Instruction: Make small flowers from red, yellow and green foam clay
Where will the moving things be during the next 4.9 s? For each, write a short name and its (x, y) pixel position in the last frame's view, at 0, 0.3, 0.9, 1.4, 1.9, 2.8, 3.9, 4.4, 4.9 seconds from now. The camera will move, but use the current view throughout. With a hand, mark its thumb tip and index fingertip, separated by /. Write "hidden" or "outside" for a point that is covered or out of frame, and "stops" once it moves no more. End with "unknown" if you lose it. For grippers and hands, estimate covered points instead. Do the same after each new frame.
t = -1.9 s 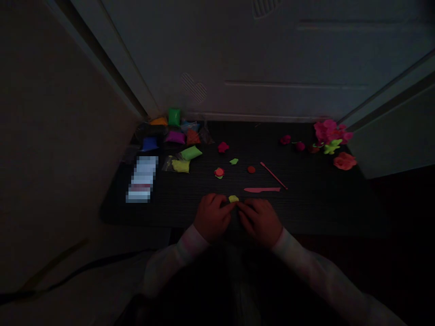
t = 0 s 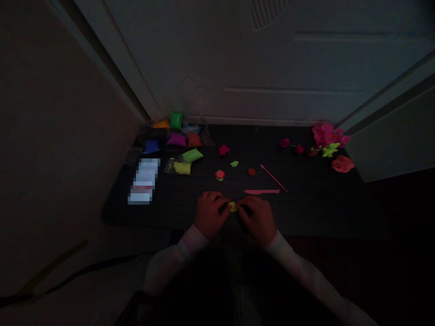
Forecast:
yellow clay disc: (232, 207) (233, 209) (234, 210) (234, 201) (233, 195) stops
left hand: (230, 206)/(231, 202) (230, 206)/(231, 205) (233, 206)/(234, 204) (231, 198)/(231, 197) (229, 197)/(229, 193) (228, 197)/(230, 196) (231, 199)/(230, 199) stops
right hand: (238, 206)/(237, 206) (239, 206)/(237, 204) (241, 205)/(237, 203) (238, 201)/(238, 191) (231, 196)/(233, 185) (231, 199)/(230, 187) (232, 197)/(233, 187) stops

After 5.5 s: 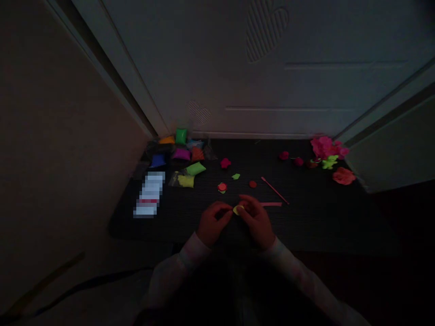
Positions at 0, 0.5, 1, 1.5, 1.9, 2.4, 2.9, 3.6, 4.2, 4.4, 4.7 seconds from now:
yellow clay disc: (238, 210) (237, 210) (237, 210) (227, 202) (222, 187) (223, 186) (223, 186) (236, 195) (256, 221) (259, 221) (258, 225)
layered red, green and orange clay stack: (222, 187) (222, 187) (222, 187) (222, 187) (222, 187) (222, 187) (222, 189) (236, 199) (256, 225) (262, 224) (262, 225)
left hand: (231, 212)/(233, 211) (233, 214)/(235, 209) (232, 211)/(231, 203) (225, 202)/(222, 195) (224, 186)/(220, 184) (223, 185)/(220, 183) (221, 188)/(219, 177) (235, 203)/(237, 180) (249, 238)/(263, 212) (247, 237)/(253, 205) (256, 235)/(251, 209)
right hand: (237, 208)/(239, 198) (237, 208)/(239, 197) (236, 208)/(239, 197) (240, 206)/(241, 197) (241, 205)/(241, 197) (241, 205)/(240, 198) (240, 206)/(240, 198) (244, 213)/(247, 200) (260, 229)/(265, 218) (264, 225)/(270, 211) (265, 222)/(269, 212)

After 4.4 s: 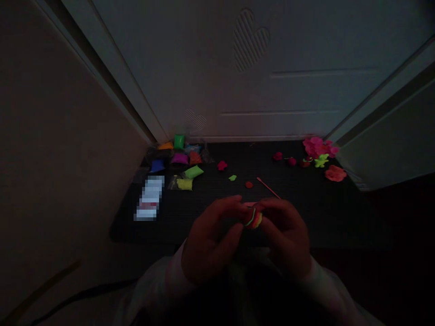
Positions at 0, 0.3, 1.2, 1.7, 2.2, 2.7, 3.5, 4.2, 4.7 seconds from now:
yellow clay disc: (250, 216) (249, 219) (244, 224) (234, 212) (226, 212) (228, 214) (228, 217) (233, 213) (229, 214)
layered red, green and orange clay stack: (255, 219) (255, 220) (245, 220) (232, 217) (226, 216) (228, 218) (226, 218) (233, 216) (229, 217)
reddish-brown clay disc: (249, 185) (249, 185) (249, 185) (249, 185) (247, 186) (252, 198) (234, 215) (236, 209) (233, 210)
left hand: (239, 231)/(242, 200) (248, 228)/(242, 204) (244, 230)/(238, 204) (228, 216)/(225, 211) (220, 214)/(217, 208) (220, 216)/(219, 210) (224, 217)/(222, 214) (230, 219)/(225, 218) (228, 211)/(222, 205)
right hand: (256, 220)/(260, 206) (256, 217)/(259, 207) (247, 234)/(244, 219) (240, 227)/(233, 213) (248, 185)/(247, 182) (249, 206)/(245, 195) (239, 224)/(229, 208) (240, 213)/(229, 206) (234, 217)/(229, 206)

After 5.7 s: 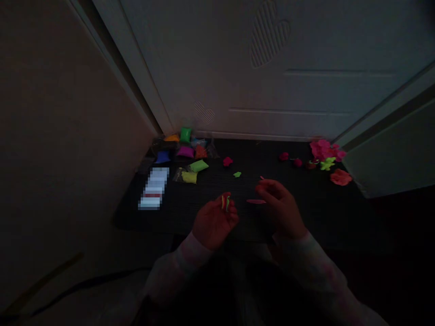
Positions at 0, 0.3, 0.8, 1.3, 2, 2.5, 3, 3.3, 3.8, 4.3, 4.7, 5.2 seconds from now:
yellow clay disc: (223, 202) (223, 203) (226, 187) (222, 185) stops
layered red, green and orange clay stack: (226, 203) (226, 205) (225, 189) stops
reddish-brown clay disc: (260, 190) (252, 187) (251, 189) (243, 194) (233, 211) (234, 212) (233, 211) (232, 212) (232, 211) (230, 210) stops
left hand: (222, 201)/(228, 195) (221, 201)/(229, 194) (227, 186)/(224, 180) (240, 197)/(241, 190) (219, 186)/(243, 186) (209, 175)/(243, 161) (207, 177)/(242, 162) (207, 178)/(242, 163) (208, 178)/(243, 164) (206, 176)/(239, 162) (205, 177)/(235, 160) (204, 176)/(235, 161)
right hand: (257, 190)/(258, 184) (250, 188)/(250, 184) (249, 189)/(248, 187) (242, 198)/(244, 192) (232, 218)/(229, 214) (236, 210)/(232, 188) (234, 210)/(230, 191) (229, 210)/(229, 191) (233, 205)/(229, 191) (236, 203)/(229, 193) (232, 207)/(226, 194) (227, 211)/(226, 193)

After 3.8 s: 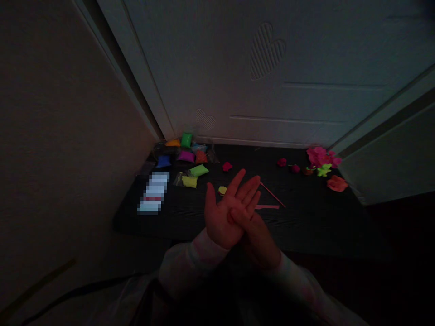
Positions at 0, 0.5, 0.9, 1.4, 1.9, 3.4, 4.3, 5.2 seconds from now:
left hand: (209, 183)/(243, 170) (208, 181)/(239, 168) (206, 182)/(236, 166) (206, 181)/(235, 167) (208, 185)/(229, 181) (202, 196)/(205, 192) (203, 197)/(209, 206) (205, 197)/(209, 206)
right hand: (233, 210)/(229, 196) (236, 208)/(229, 198) (232, 212)/(226, 199) (228, 216)/(227, 197) (226, 223)/(226, 213) (241, 195)/(238, 191) (242, 195)/(238, 193) (242, 198)/(238, 194)

